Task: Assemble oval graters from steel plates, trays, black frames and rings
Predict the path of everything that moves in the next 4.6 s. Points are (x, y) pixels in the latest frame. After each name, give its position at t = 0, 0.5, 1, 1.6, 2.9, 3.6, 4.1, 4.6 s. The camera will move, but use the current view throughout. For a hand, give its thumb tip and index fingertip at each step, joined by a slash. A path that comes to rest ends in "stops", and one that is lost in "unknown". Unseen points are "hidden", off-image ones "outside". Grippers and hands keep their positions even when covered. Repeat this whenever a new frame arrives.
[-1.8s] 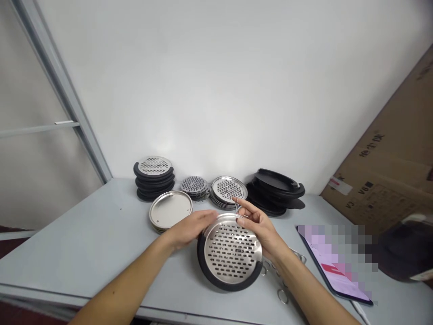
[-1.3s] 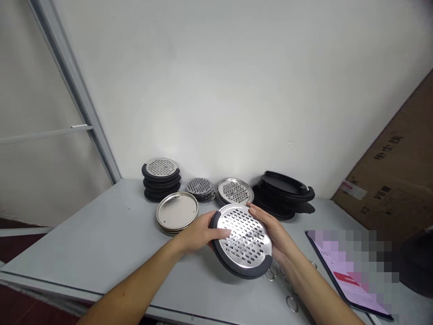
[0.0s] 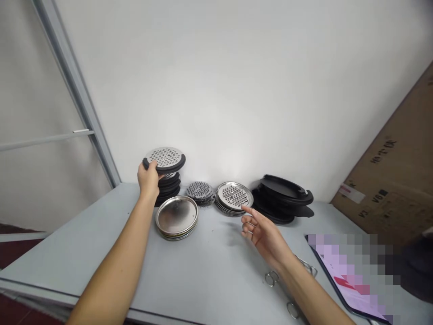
assembled steel grater with black frame: (165, 160) (160, 167) stops
left hand: (156, 160)/(154, 159) (149, 168)/(141, 164) (151, 166)/(146, 161) (175, 178)/(177, 176) (199, 208)/(193, 216) (196, 216)/(194, 221) (192, 221)/(192, 225) (192, 219)/(198, 216)
right hand: (253, 211)/(243, 207) (251, 212)/(241, 208) (249, 213)/(240, 212) (248, 213)/(239, 213) stops

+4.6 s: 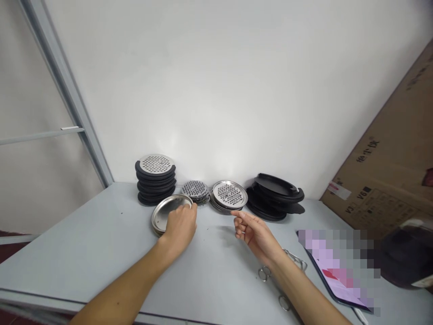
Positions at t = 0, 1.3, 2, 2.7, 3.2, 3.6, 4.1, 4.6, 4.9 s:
shallow steel tray: (173, 211) (223, 256) (221, 259) stops
small perforated steel plate: (195, 189) (195, 189) (195, 188) (196, 189) (198, 189) (218, 213) (229, 231) (226, 244) (224, 247)
left hand: (187, 218)/(192, 215) (209, 225)/(213, 219) (199, 201)/(200, 192) (195, 197)/(196, 192) (201, 199)/(201, 195) (221, 230)/(220, 223) (231, 249)/(234, 233) (205, 222)/(213, 223) (206, 223)/(213, 224)
right hand: (241, 213)/(233, 214) (230, 227)/(227, 231) (228, 230)/(223, 229) (228, 230)/(223, 230) (228, 230)/(224, 230) (239, 209)/(233, 210) (237, 215)/(231, 213) (233, 224)/(229, 221) (231, 228)/(228, 225)

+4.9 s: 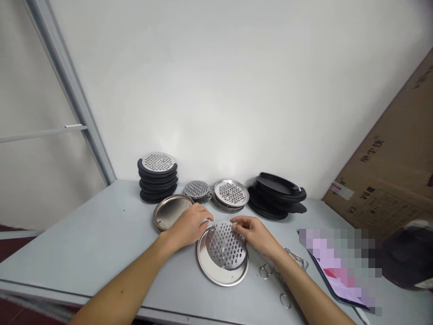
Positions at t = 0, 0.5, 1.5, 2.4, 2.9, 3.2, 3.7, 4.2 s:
small perforated steel plate: (226, 245) (223, 248) (223, 252) (223, 254) (223, 259) stops
left hand: (208, 221)/(215, 222) (209, 235)/(221, 239) (219, 252)/(227, 243) (222, 268)/(229, 259) (221, 281)/(227, 265) (223, 258)/(226, 251) (211, 237)/(225, 241) (210, 236)/(222, 239)
right hand: (233, 226)/(230, 223) (230, 233)/(227, 228) (231, 237)/(226, 230) (232, 241)/(225, 231) (232, 233)/(226, 227) (237, 235)/(231, 230) (238, 236)/(229, 238) (233, 235)/(224, 227)

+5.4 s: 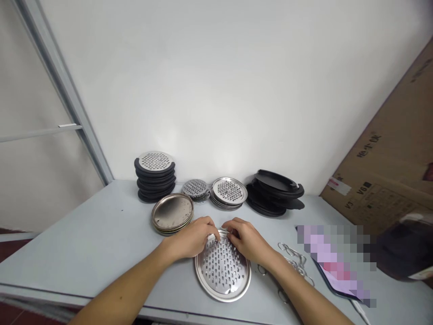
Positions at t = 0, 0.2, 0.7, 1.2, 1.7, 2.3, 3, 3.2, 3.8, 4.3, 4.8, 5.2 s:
shallow steel tray: (223, 265) (223, 265) (223, 265) (224, 266) (224, 266) (222, 265) (224, 260) stops
small perforated steel plate: (223, 265) (223, 264) (223, 264) (224, 265) (224, 265) (223, 264) (224, 258) (222, 254) (222, 257) hidden hidden hidden
perforated steel lid: (229, 190) (229, 190) (229, 190) (229, 190) (229, 190) (229, 190) (230, 189) (234, 190) (228, 216) (226, 247) (223, 250) (221, 250)
left hand: (205, 237)/(221, 242) (206, 236)/(219, 238) (207, 235)/(216, 239) (206, 237)/(217, 242) (206, 237)/(218, 241) (205, 233)/(213, 236) (206, 230)/(214, 234) (205, 228)/(212, 231) (201, 231)/(209, 202) (204, 269)/(213, 221) (200, 273)/(211, 227) (200, 272)/(210, 227)
right hand: (233, 234)/(222, 230) (234, 235)/(226, 238) (235, 235)/(226, 241) (235, 236)/(225, 242) (235, 236)/(226, 242) (235, 207)/(230, 202) (243, 198)/(240, 195) (247, 201)/(246, 197) (249, 207)/(248, 212) (237, 224)/(239, 236) (232, 226)/(231, 229) (229, 229)/(232, 231)

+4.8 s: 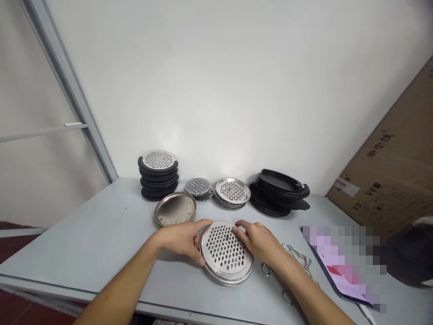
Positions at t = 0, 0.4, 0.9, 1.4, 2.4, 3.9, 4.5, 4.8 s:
black plastic frame: (284, 182) (284, 182) (284, 182) (284, 182) (284, 182) (284, 182) (279, 173) (250, 187)
left hand: (203, 272)/(214, 226) (203, 271)/(213, 226) (205, 269)/(213, 227) (203, 270)/(211, 227) (231, 268)/(233, 226) (231, 269)/(232, 229) (232, 269)/(232, 229) (231, 249)/(233, 228)
right hand: (235, 225)/(235, 229) (232, 229)/(235, 231) (230, 233)/(231, 227) (229, 234)/(230, 226) (236, 227)/(233, 224) (267, 178)/(259, 183) (267, 177)/(261, 181) (258, 202)/(259, 220)

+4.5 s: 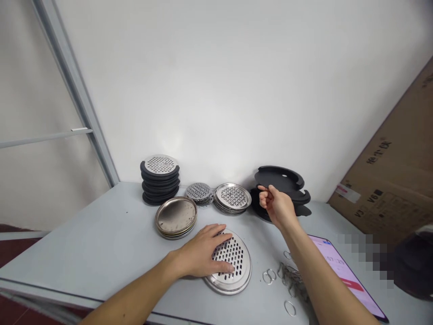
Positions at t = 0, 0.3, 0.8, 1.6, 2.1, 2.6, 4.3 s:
shallow steel tray: (227, 265) (227, 265) (227, 265) (225, 268) (235, 256) (270, 236) (235, 254)
perforated steel lid: (227, 259) (227, 261) (225, 271) (225, 263) (235, 251) (269, 232) (235, 251)
black plastic frame: (279, 179) (251, 193) (225, 239) (217, 227) (215, 224) (218, 239) (221, 256)
left hand: (233, 277)/(234, 235) (232, 255)/(234, 234) (207, 203)/(218, 209) (204, 204)/(205, 201) (200, 203)/(202, 199) (205, 216)/(210, 207) (204, 281)/(220, 231)
right hand: (268, 183)/(262, 187) (259, 208)/(260, 226) (250, 240)/(266, 249) (237, 240)/(239, 240) (240, 226)/(249, 236) (274, 208)/(271, 217) (258, 282)/(242, 227)

